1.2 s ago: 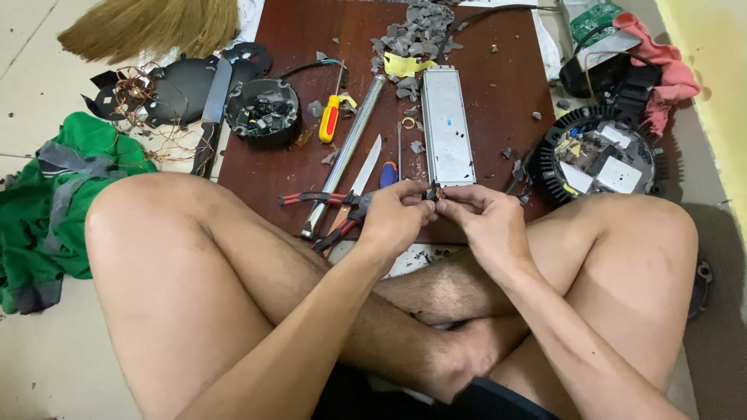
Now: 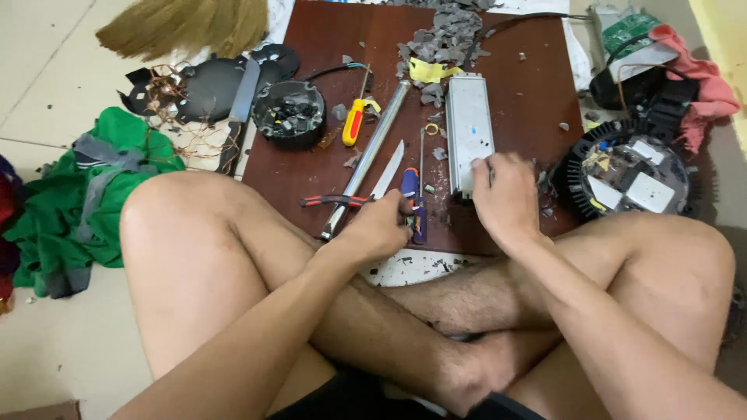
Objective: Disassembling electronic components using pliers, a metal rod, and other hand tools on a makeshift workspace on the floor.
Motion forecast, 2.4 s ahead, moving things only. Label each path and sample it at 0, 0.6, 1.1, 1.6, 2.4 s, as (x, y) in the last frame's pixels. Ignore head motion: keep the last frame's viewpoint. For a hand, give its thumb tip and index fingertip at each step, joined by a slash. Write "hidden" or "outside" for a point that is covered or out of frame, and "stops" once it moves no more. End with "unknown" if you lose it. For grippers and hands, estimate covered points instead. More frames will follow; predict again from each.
silver rectangular power supply: (469, 134) (533, 131) (543, 135) stops
red and black pliers: (354, 210) (325, 193) (315, 187) (324, 182) (324, 182)
long dark blue screwdriver: (420, 192) (420, 192) (420, 192) (479, 155) (513, 172)
blue and orange screwdriver: (409, 189) (409, 189) (409, 189) (409, 189) (372, 165)
small wooden-handled knife: (381, 187) (364, 164) (358, 164) (346, 178) hidden
left hand: (410, 234)/(408, 215) (374, 191)/(363, 185) (362, 176)/(353, 174) (383, 214)/(370, 203) (359, 195)/(350, 183)
right hand: (476, 161)/(479, 171) (510, 174)/(544, 138) (465, 173)/(487, 158) (477, 179)/(482, 182) (503, 182)/(514, 196)

